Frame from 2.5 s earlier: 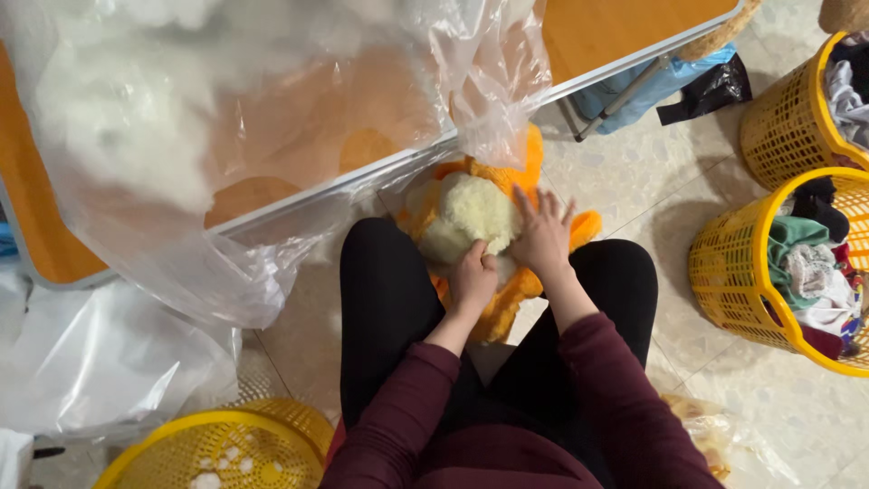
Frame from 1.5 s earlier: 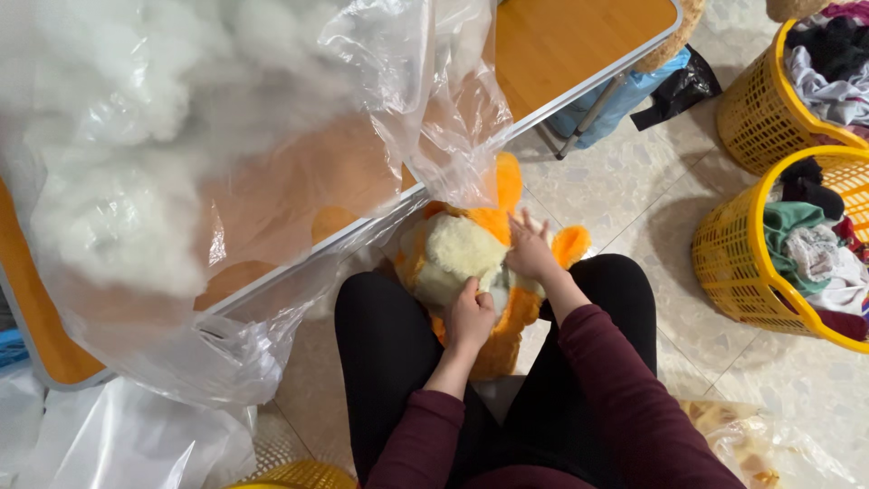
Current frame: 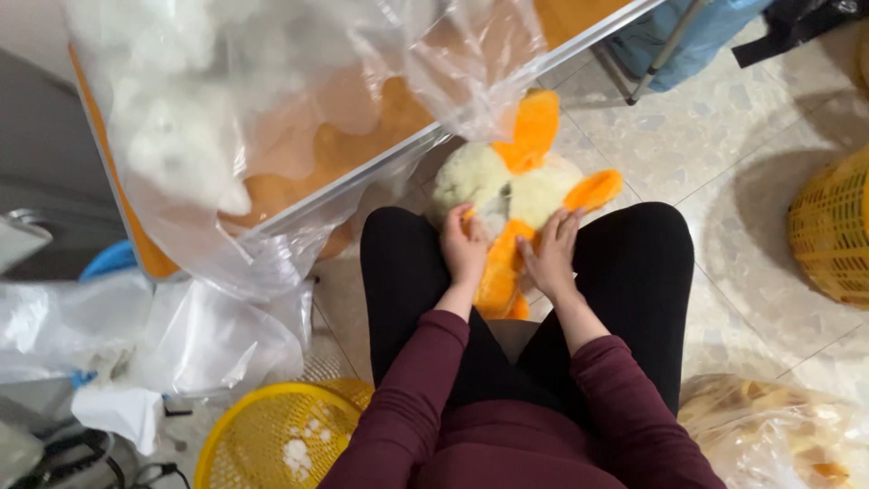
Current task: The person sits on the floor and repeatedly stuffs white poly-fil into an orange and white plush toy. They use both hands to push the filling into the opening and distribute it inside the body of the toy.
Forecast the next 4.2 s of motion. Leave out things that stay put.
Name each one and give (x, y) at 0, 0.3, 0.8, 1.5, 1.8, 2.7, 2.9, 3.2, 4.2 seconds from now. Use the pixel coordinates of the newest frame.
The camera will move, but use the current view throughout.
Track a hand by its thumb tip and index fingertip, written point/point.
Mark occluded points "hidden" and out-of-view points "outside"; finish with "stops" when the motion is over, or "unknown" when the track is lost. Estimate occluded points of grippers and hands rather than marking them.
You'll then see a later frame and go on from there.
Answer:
orange and white plush toy: (516, 217) (524, 205) (537, 206) (517, 257) (506, 269) (521, 266) (539, 257) (523, 271) (514, 265)
left hand: (473, 218)/(469, 208) (477, 201)/(476, 200) (513, 230)/(481, 207) (476, 280)/(456, 289) (468, 227)/(469, 212) (490, 207)/(493, 201) (506, 207)/(514, 197) (489, 229)/(487, 231) (485, 233)/(455, 222)
right hand: (519, 239)/(564, 208) (505, 260)/(521, 247) (554, 219)/(543, 223) (521, 272)/(531, 271) (500, 301)/(513, 308) (574, 208)/(577, 198) (610, 193)/(615, 179) (545, 248)/(546, 237) (547, 237)/(556, 232)

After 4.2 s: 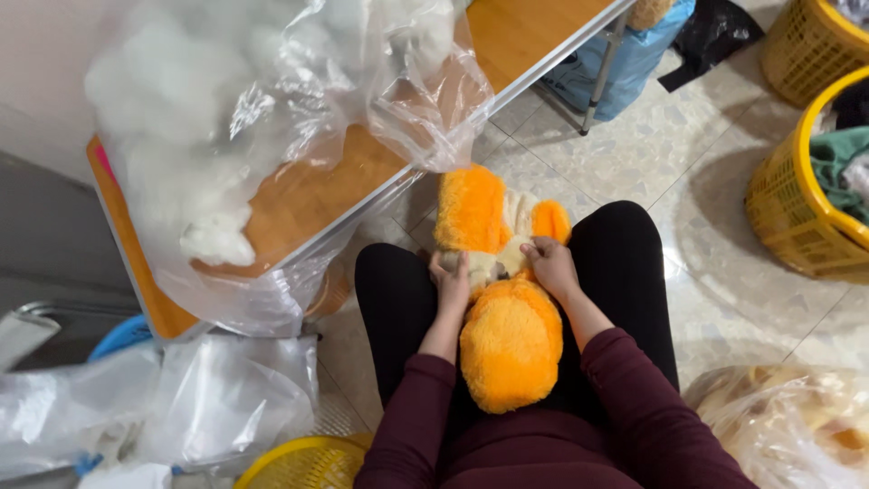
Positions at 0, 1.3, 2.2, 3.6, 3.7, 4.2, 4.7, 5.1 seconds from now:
orange and white plush toy: (500, 278) (499, 285) (507, 282) (514, 264) (514, 264) (515, 273) stops
left hand: (467, 253)/(438, 250) (468, 265)/(462, 258) (480, 256)/(456, 247) (478, 251)/(476, 251) (476, 250)/(475, 251) (502, 262)/(493, 271) stops
right hand: (524, 245)/(531, 241) (510, 260)/(508, 256) (544, 240)/(542, 241) (539, 199)/(537, 190) (528, 209)/(534, 188) (512, 215)/(494, 184) (513, 239)/(493, 189) (518, 216)/(513, 202)

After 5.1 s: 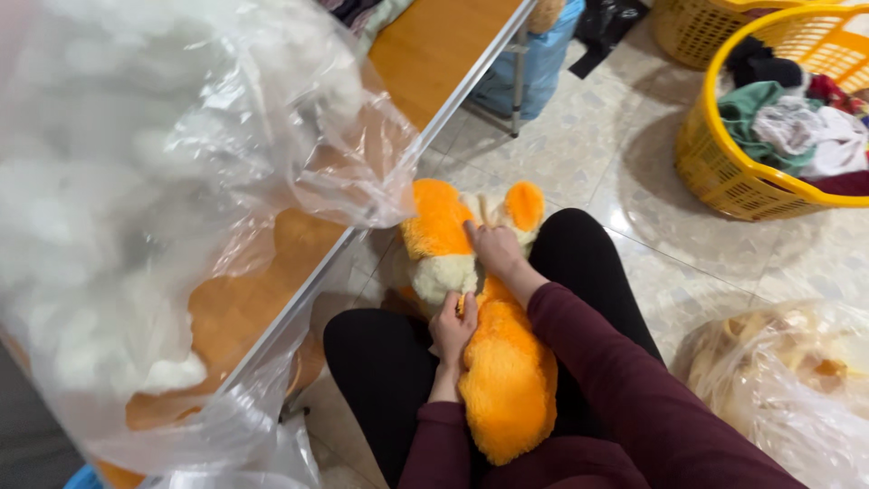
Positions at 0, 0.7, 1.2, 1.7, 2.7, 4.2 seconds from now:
orange and white plush toy: (489, 299) (484, 302) (471, 310) (474, 304) (477, 298) (480, 297)
left hand: (471, 295)/(464, 303) (474, 296)/(463, 293) (449, 300)/(426, 265) (470, 296)/(428, 264) (459, 291)/(422, 266) (460, 301)/(404, 290)
right hand: (479, 239)/(471, 226) (475, 241)/(471, 227) (468, 281)/(453, 237) (470, 267)/(464, 241) (462, 294)/(445, 228) (476, 273)/(465, 237)

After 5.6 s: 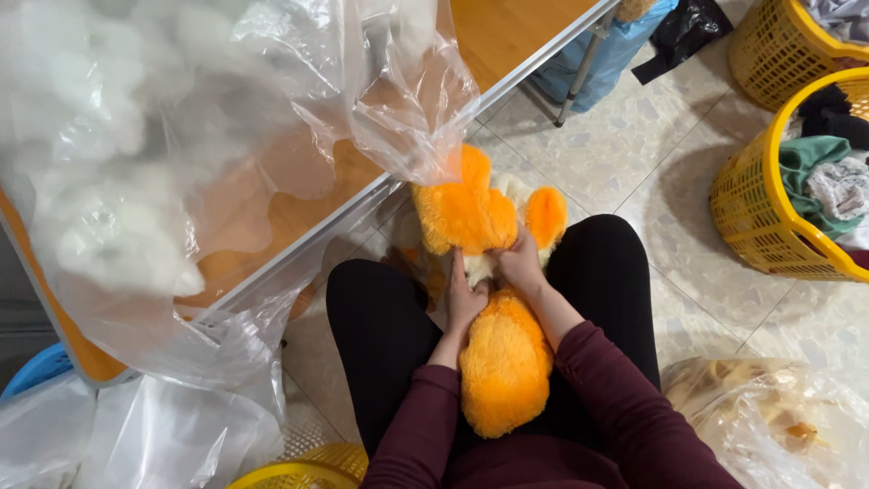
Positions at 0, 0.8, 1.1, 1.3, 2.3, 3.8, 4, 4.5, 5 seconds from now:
orange and white plush toy: (492, 272) (489, 281) (495, 278) (493, 278) (489, 281) (495, 269) (501, 269) (506, 261) (487, 263)
left hand: (480, 281)/(456, 244) (468, 275)/(431, 241) (461, 265)/(434, 229) (456, 261)/(443, 229) (461, 279)/(435, 251) (460, 216)/(449, 176) (495, 229)/(456, 187) (490, 221)/(448, 195) (178, 205)/(133, 281)
right hand: (483, 242)/(486, 223) (484, 240)/(503, 207) (500, 262)/(519, 216) (498, 261)/(518, 213) (509, 250)/(494, 217) (518, 241)/(496, 215) (519, 237)/(501, 204) stops

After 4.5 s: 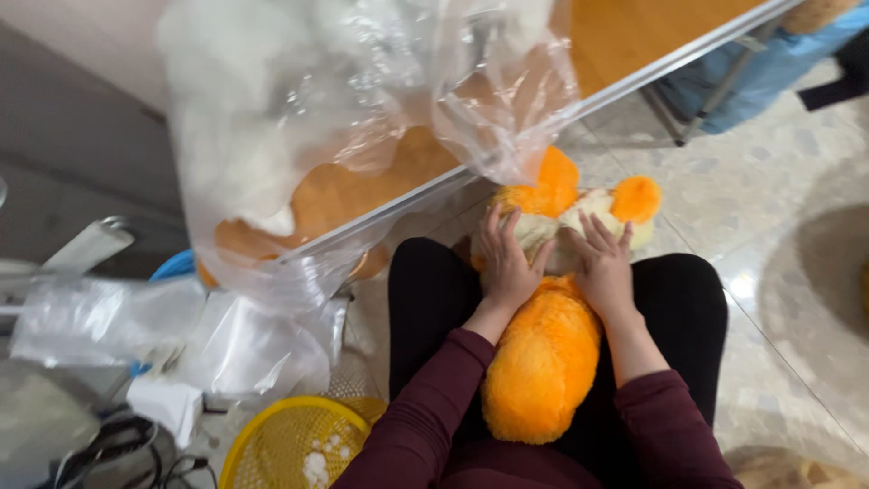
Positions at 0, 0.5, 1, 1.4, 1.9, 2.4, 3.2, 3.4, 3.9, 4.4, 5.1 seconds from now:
orange and white plush toy: (557, 285) (538, 281) (545, 284) (544, 284) (546, 283) (545, 285) (554, 297) (554, 297) (557, 295) (549, 297) (547, 278)
small clump of white stuffing: hidden hidden (371, 179) (350, 184) (378, 171) (407, 152) (549, 260) (553, 257) (561, 250) hidden hidden
left hand: (551, 242)/(513, 207) (290, 158)/(245, 211) (392, 187)/(375, 171) (398, 188)/(364, 164) (436, 185)/(410, 147) (430, 162)/(419, 132) (536, 273)/(532, 261) (558, 269)/(560, 261) (559, 256)/(561, 231) (533, 290)/(528, 295) (540, 272)/(547, 245)
right hand: (583, 265)/(568, 232) (585, 260)/(568, 228) (586, 262)/(572, 231) (585, 259)/(571, 228) (584, 260)/(570, 229) (582, 260)/(569, 228) (581, 274)/(571, 229) (578, 275)/(572, 227) (581, 275)/(578, 227) (574, 280)/(565, 233) (559, 276)/(567, 223)

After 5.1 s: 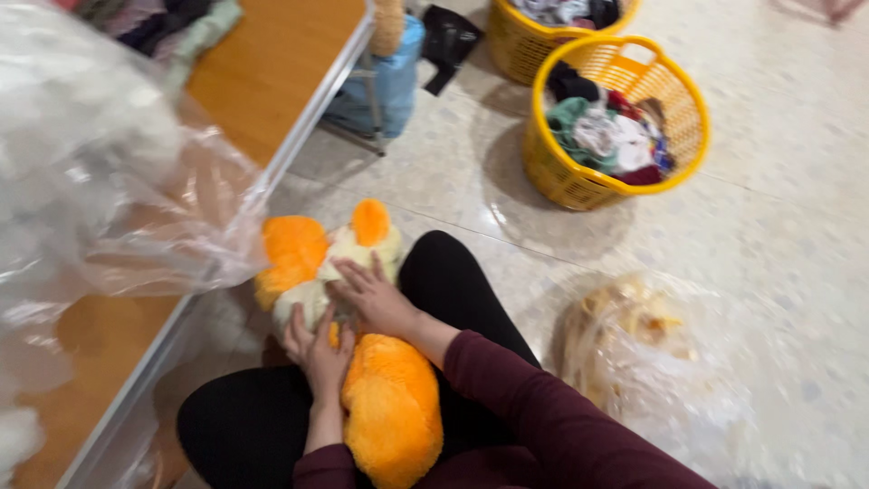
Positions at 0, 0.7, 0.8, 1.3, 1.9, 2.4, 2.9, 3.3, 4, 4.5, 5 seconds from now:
orange and white plush toy: (353, 333) (359, 316) (360, 315) (360, 323) (357, 338) (355, 305) (347, 284) (343, 280) (340, 294) (340, 295) (340, 302)
left hand: (345, 331)/(333, 307) (345, 332)/(329, 286) (347, 331)/(330, 285) (345, 333)/(334, 292) (331, 343)/(330, 314) (386, 409)/(362, 323) (365, 393)/(367, 346) (351, 331)/(348, 320) (342, 340)/(334, 317) (339, 345)/(328, 313) (349, 342)/(284, 318)
right hand: (360, 323)/(331, 280) (370, 311)/(343, 275) (373, 311)/(344, 274) (366, 313)/(339, 278) (368, 311)/(334, 278) (373, 266)/(363, 234) (358, 305)/(350, 253) (364, 342)/(337, 303) (363, 321)/(343, 308) (381, 320)/(357, 316) (385, 316)/(352, 290)

